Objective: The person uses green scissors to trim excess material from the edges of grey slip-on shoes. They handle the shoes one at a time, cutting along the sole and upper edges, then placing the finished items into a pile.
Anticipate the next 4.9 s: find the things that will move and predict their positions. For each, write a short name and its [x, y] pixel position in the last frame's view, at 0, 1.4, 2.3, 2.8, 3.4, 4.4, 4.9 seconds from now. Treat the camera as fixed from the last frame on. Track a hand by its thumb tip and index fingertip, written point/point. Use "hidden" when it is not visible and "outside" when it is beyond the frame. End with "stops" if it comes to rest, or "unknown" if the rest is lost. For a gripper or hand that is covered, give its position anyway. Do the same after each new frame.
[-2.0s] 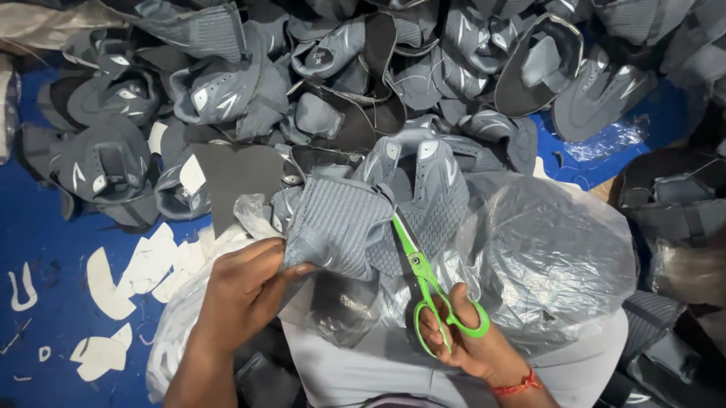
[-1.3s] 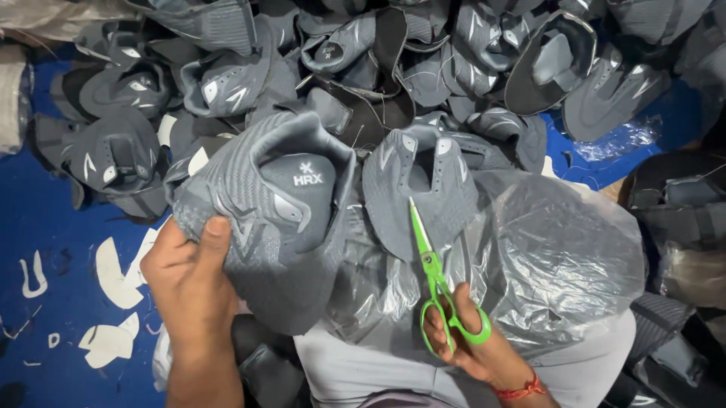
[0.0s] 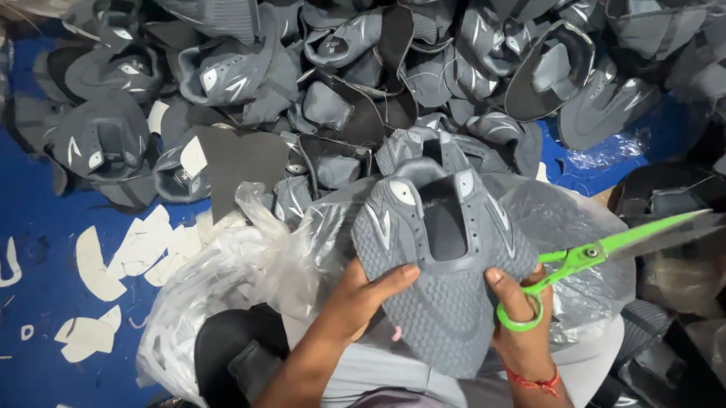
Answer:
green scissors: [588, 255] [532, 289] [469, 281] [471, 283] [464, 288] [496, 293] [535, 213]
grey knit shoe upper: [442, 263] [361, 226] [366, 223] [370, 230] [366, 218] [373, 208] [405, 230]
left hand: [413, 272]/[417, 252] [352, 245]/[339, 209] [359, 250]/[343, 212] [360, 251]/[348, 210] [373, 249]/[373, 244] [370, 248]/[363, 222] [362, 247]/[352, 199]
right hand: [496, 273]/[493, 237] [502, 299]/[516, 298] [458, 314]/[499, 311] [463, 311]/[500, 313] [459, 321]/[504, 318] [495, 293]/[510, 293] [525, 275]/[482, 240]

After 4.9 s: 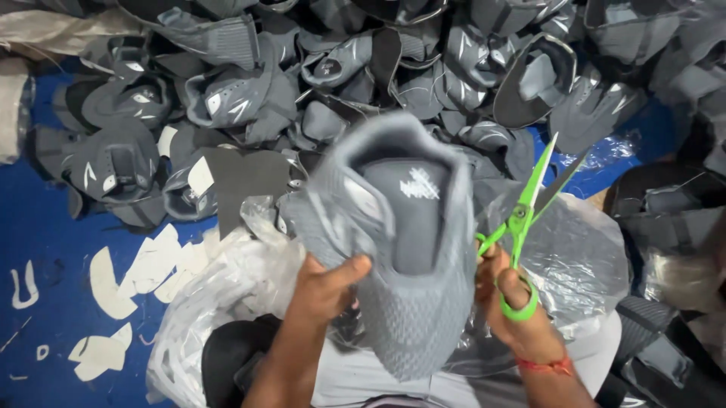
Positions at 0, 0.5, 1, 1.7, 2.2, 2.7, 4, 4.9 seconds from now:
green scissors: [521, 216] [600, 212] [553, 240] [499, 253] [592, 244] [473, 270] [467, 268] [474, 269]
grey knit shoe upper: [397, 238] [464, 218] [469, 208] [365, 233] [455, 235] [402, 182] [399, 193] [414, 185]
left hand: [355, 256]/[346, 211] [403, 257]/[378, 201] [447, 320]/[411, 207] [285, 243]/[313, 250] [362, 222]/[404, 218] [368, 238]/[370, 216] [366, 246]/[375, 253] [370, 239]/[380, 234]
right hand: [514, 277]/[473, 245] [529, 242]/[532, 229] [460, 296]/[452, 253] [459, 291]/[472, 280] [492, 271]/[496, 242] [461, 305]/[500, 298] [463, 291]/[496, 297] [460, 301]/[497, 304]

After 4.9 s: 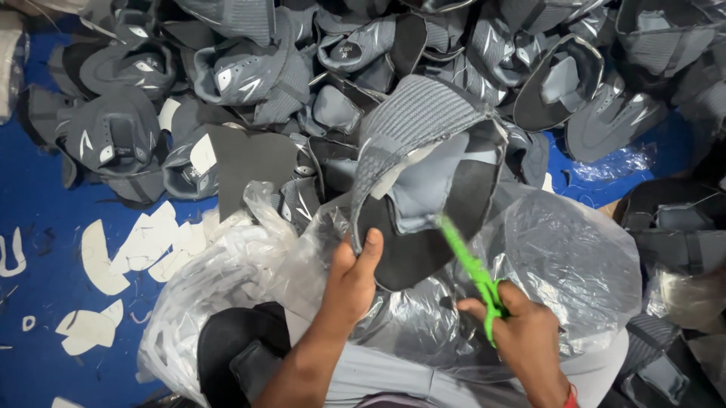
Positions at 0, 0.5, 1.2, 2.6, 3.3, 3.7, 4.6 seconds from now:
green scissors: [476, 272] [471, 246] [586, 249] [626, 275] [523, 262] [577, 264] [478, 294]
grey knit shoe upper: [425, 181] [407, 144] [461, 233] [405, 218] [388, 322] [381, 312] [364, 311]
left hand: [376, 235]/[385, 229] [342, 203]/[339, 185] [378, 262]/[397, 228] [339, 234]/[368, 199] [383, 226]/[404, 199] [353, 251]/[366, 213] [351, 254]/[359, 227]
right hand: [460, 303]/[497, 308] [463, 280]/[490, 287] [483, 273]/[506, 276] [540, 271]/[564, 274] [457, 310]/[479, 300] [512, 275]/[526, 273] [455, 332]/[478, 333]

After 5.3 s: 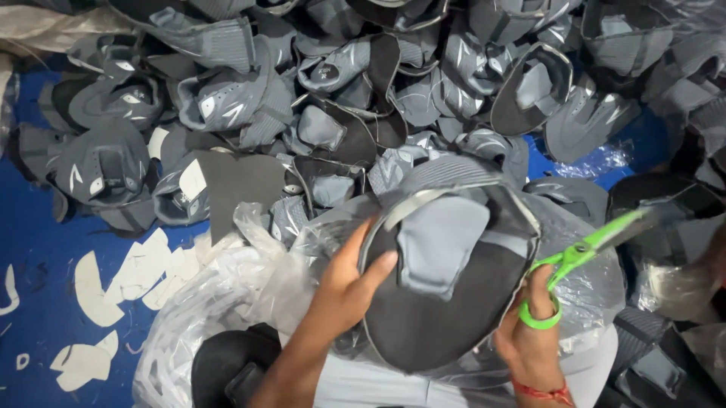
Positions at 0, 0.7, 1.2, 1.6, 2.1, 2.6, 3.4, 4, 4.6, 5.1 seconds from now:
green scissors: [580, 253] [500, 239] [529, 232] [532, 219] [536, 201] [484, 274] [468, 268] [539, 258] [625, 271] [529, 261]
grey knit shoe upper: [406, 162] [406, 162] [405, 166] [455, 168] [435, 224] [374, 196] [374, 217] [410, 217] [499, 193] [433, 204]
left hand: [399, 263]/[388, 214] [445, 183]/[395, 151] [393, 168]/[380, 154] [415, 269]/[429, 240] [386, 230]/[385, 205] [381, 242]/[373, 211] [401, 264]/[391, 233] [394, 273]/[386, 233] [454, 278]/[411, 206] [434, 270]/[390, 190]
right hand: [527, 260]/[512, 258] [473, 254]/[456, 265] [496, 251]/[486, 258] [479, 231]/[480, 217] [486, 237]/[479, 203] [470, 305]/[494, 295] [456, 299]/[497, 302] [498, 298]/[510, 283] [514, 266]/[534, 236] [457, 299]/[458, 280]

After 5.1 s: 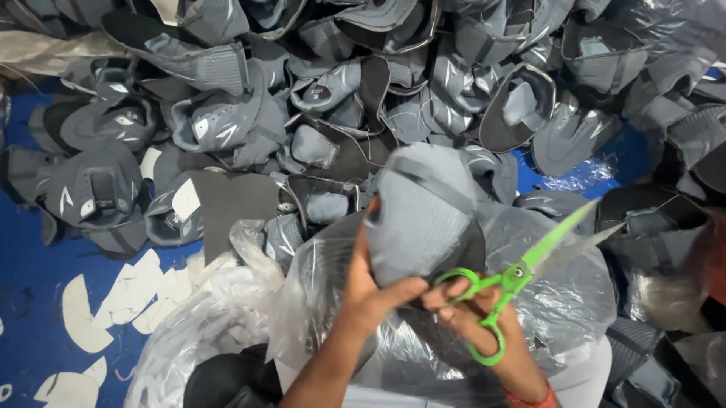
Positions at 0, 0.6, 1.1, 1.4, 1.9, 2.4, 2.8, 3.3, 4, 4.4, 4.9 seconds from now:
green scissors: [517, 275] [575, 266] [458, 292] [456, 294] [455, 296] [454, 292] [456, 302] [449, 306] [532, 262] [508, 266] [419, 322]
grey knit shoe upper: [422, 221] [451, 248] [400, 219] [384, 211] [382, 215] [381, 219] [384, 218] [397, 224] [436, 274] [424, 278] [424, 278]
left hand: [424, 287]/[380, 207] [373, 261]/[400, 239] [370, 259]/[355, 228] [364, 252]/[343, 221] [375, 256]/[339, 230] [373, 247]/[348, 224] [367, 248]/[340, 223] [377, 248]/[359, 222] [402, 258]/[391, 230] [367, 243]/[366, 233] [357, 238]/[355, 240]
right hand: [448, 315]/[449, 295] [487, 294]/[492, 267] [451, 328]/[476, 319] [448, 334]/[479, 329] [443, 335]/[475, 331] [444, 326]/[481, 331] [448, 336]/[484, 332] [444, 340]/[485, 339] [477, 298]/[490, 292] [470, 304]/[480, 304] [476, 361]/[439, 390]

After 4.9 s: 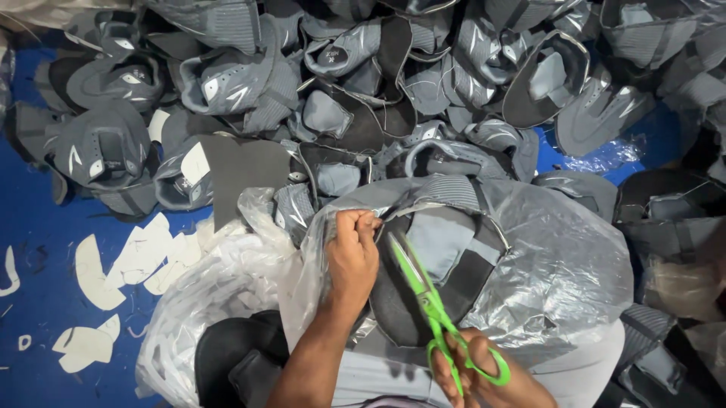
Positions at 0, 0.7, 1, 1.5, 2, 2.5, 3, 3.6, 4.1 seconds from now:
green scissors: [430, 304] [420, 292] [422, 293] [472, 287] [442, 313] [444, 304] [585, 227] [590, 226] hidden
grey knit shoe upper: [437, 258] [437, 256] [439, 257] [454, 263] [403, 204] [366, 153] [447, 255] [447, 249] [567, 229]
left hand: [368, 214]/[366, 216] [374, 222]/[370, 225] [340, 203]/[345, 199] [354, 198]/[369, 197] [364, 198]/[359, 177] [298, 170]/[298, 140] [375, 254]/[401, 235] [384, 245]/[425, 267] [489, 242]/[466, 187]
right hand: [488, 346]/[447, 371] [462, 329]/[436, 359] [445, 339]/[438, 364] [458, 345]/[459, 338] [441, 360]/[460, 355] [443, 337]/[463, 333] [502, 252]/[520, 244] [504, 251]/[518, 247] [509, 247]/[502, 234]

